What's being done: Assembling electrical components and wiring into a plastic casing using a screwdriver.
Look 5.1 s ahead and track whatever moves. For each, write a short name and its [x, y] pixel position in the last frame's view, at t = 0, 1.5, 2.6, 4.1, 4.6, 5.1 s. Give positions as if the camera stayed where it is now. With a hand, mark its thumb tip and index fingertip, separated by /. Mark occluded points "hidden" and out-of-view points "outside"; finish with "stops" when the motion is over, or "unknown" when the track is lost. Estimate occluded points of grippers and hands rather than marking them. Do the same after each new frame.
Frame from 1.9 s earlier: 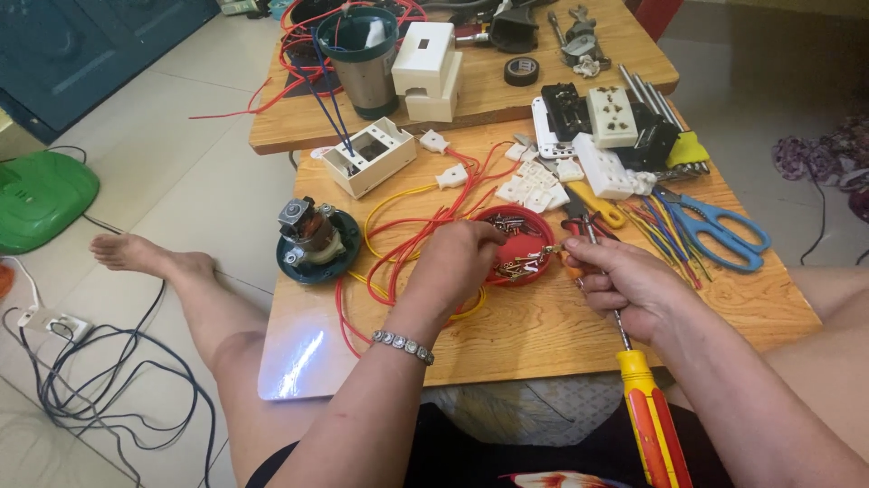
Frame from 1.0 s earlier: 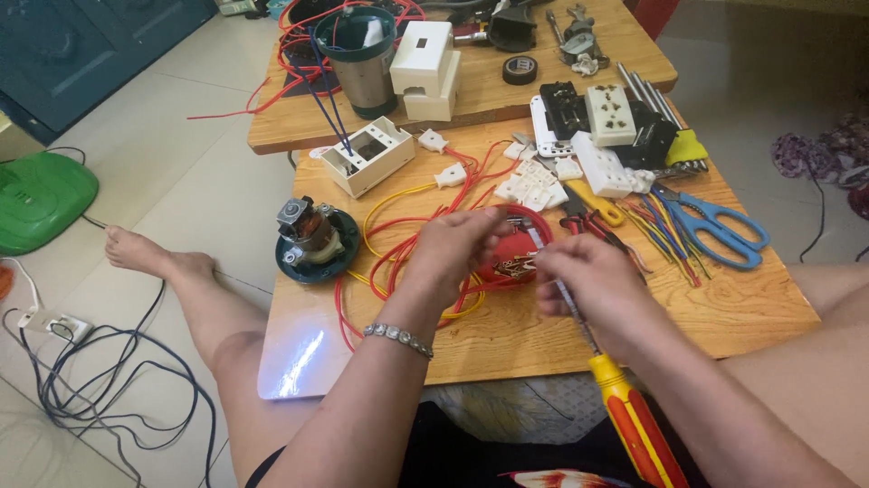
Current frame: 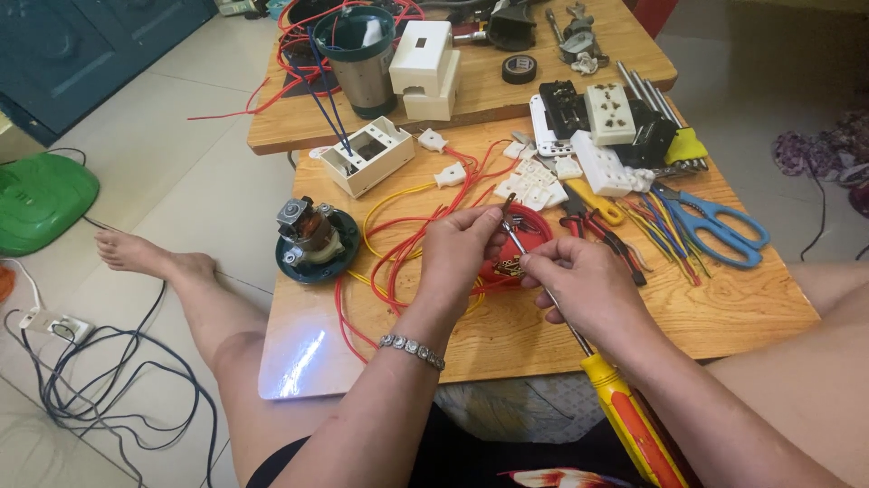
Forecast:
yellow and red screwdriver: [593, 365] [604, 369] [619, 362] [612, 364] stops
small metal plug pin: [506, 206] [527, 202] [529, 211] [524, 205] stops
left hand: [494, 213]/[497, 210] [513, 213]/[518, 207] [518, 220]/[523, 213] [510, 217]/[514, 210] stops
right hand: [526, 264]/[530, 266] [531, 257]/[537, 261] [545, 249]/[540, 269] [536, 246]/[534, 268] stops

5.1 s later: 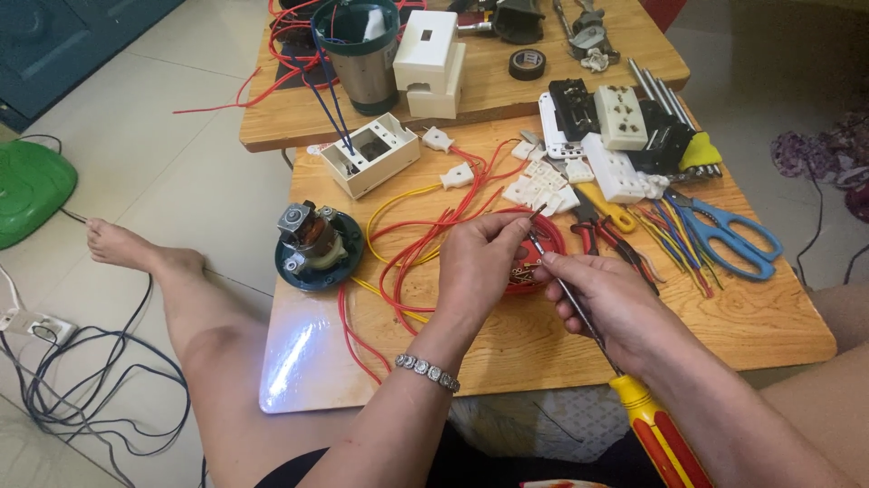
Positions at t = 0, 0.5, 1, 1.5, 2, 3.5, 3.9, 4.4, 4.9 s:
small metal plug pin: [536, 214] [532, 215] [535, 221] [538, 220] [538, 219] [535, 222] [539, 227] [537, 229] [525, 229]
right hand: [548, 256]/[545, 280] [539, 267]/[540, 281] [543, 276]/[542, 285] [544, 275]/[543, 285] [544, 274]/[543, 286] [548, 280]/[553, 288] [538, 267]/[543, 280] stops

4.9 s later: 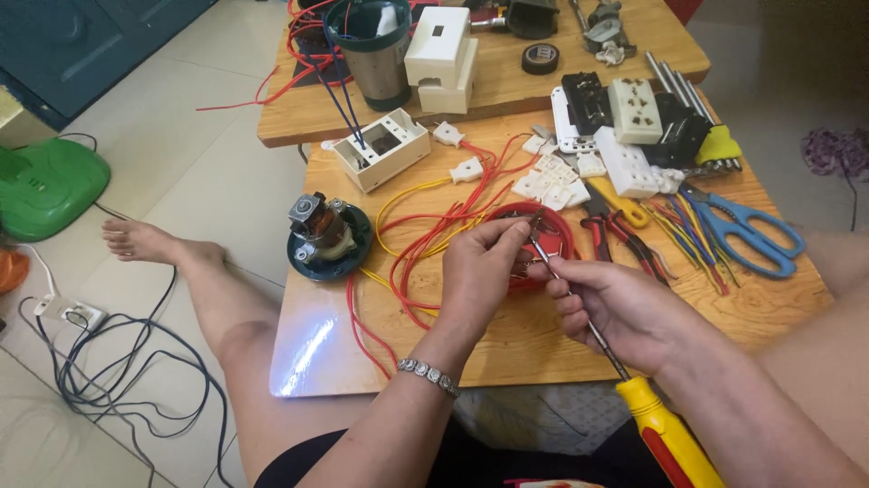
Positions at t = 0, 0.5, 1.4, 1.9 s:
left hand: [525, 229]/[528, 221] [519, 236]/[526, 228] [540, 234]/[539, 236] [538, 232]/[535, 235]
right hand: [549, 258]/[546, 274] [546, 262]/[539, 280] [557, 278]/[556, 282] [553, 264]/[543, 285]

